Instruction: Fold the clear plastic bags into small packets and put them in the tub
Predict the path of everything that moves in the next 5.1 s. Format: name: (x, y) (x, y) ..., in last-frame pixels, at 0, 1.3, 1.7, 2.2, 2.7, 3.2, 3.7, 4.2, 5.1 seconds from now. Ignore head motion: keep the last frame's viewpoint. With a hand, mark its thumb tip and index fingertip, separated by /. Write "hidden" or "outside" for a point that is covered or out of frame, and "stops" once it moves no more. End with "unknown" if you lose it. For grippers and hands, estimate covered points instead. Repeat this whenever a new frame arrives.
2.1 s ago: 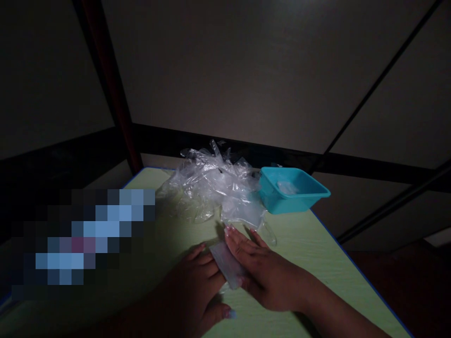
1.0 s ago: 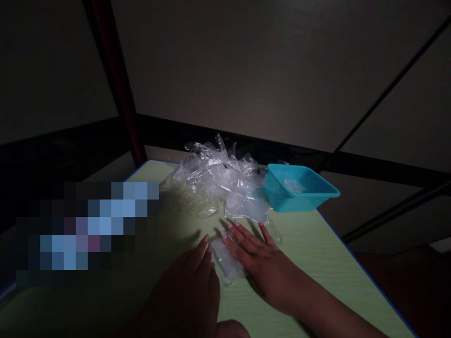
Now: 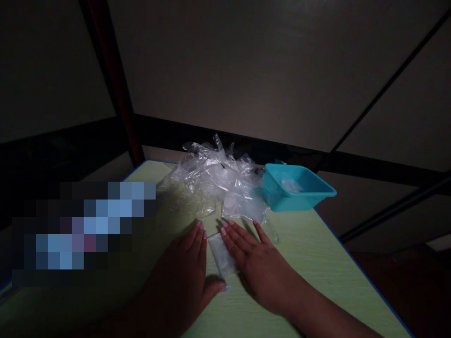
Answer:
left hand: (218, 282)/(207, 238) (224, 295)/(224, 251) (225, 304)/(230, 258) (222, 299)/(231, 260) (219, 272)/(230, 256) (211, 260)/(218, 247) (210, 261)/(219, 238) (212, 265)/(227, 241) (218, 272)/(223, 234)
right hand: (240, 263)/(219, 234) (240, 277)/(221, 231) (236, 264)/(223, 237) (238, 266)/(226, 234) (240, 254)/(237, 254) (240, 254)/(238, 249) (239, 261)/(238, 236) (242, 257)/(236, 231) (232, 271)/(221, 235)

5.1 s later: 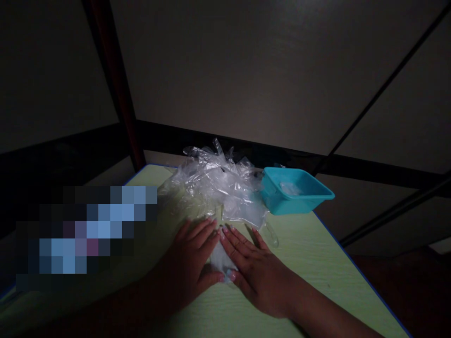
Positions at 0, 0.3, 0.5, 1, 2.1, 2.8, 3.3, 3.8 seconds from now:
folded clear plastic packet: (221, 258) (231, 266) (230, 264) (226, 263) (226, 256) (235, 262) stops
left hand: (218, 276)/(223, 238) (223, 324)/(239, 256) (223, 327)/(234, 259) (224, 299)/(227, 256) (215, 301)/(233, 273) (213, 301)/(231, 270) (204, 296)/(231, 265) (213, 306)/(234, 266)
right hand: (232, 275)/(221, 238) (230, 279)/(223, 235) (230, 281)/(228, 228) (229, 283)/(224, 235) (239, 279)/(229, 236) (242, 293)/(233, 236) (243, 294)/(234, 236) (275, 214)/(264, 205)

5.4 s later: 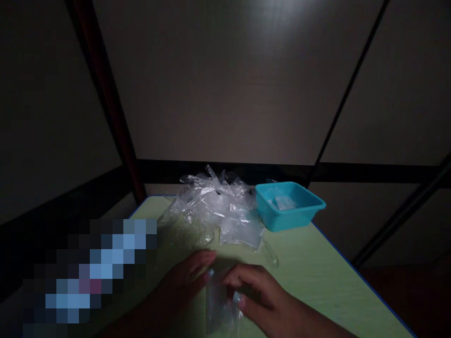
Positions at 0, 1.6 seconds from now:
folded clear plastic packet: (222, 302) (214, 284)
left hand: (211, 272)/(216, 258) (208, 264)/(206, 277)
right hand: (235, 301)/(225, 296) (223, 279)/(239, 282)

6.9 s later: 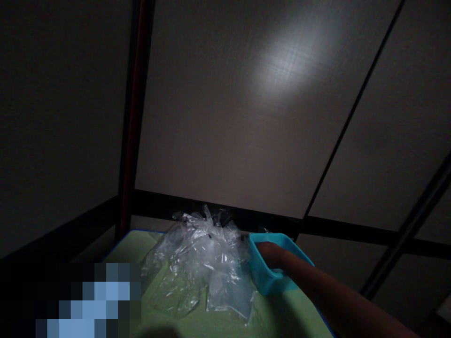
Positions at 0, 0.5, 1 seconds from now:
folded clear plastic packet: (266, 260) (277, 262) (277, 262)

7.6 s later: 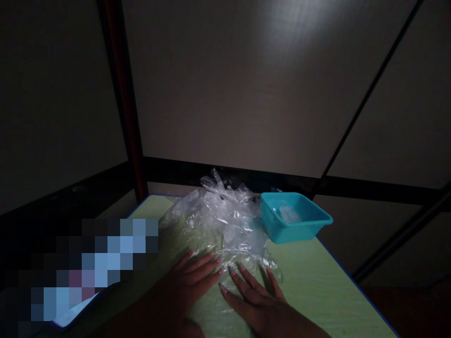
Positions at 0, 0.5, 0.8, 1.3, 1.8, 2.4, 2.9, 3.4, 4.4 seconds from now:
thin clear plastic bag: (218, 277) (226, 287) (228, 295) (229, 313) (226, 317) (235, 319) (238, 325) (239, 320) (230, 308)
left hand: outside/(225, 272) (208, 317)/(218, 273) outside/(224, 279) outside/(224, 279) (211, 324)/(225, 278) outside/(223, 281) outside/(235, 300) outside/(233, 294) (213, 308)/(231, 289)
right hand: (241, 327)/(222, 289) (216, 334)/(202, 302) outside/(201, 306) outside/(255, 305) outside/(329, 311) outside/(275, 309) outside/(252, 317) outside/(267, 324) outside/(228, 283)

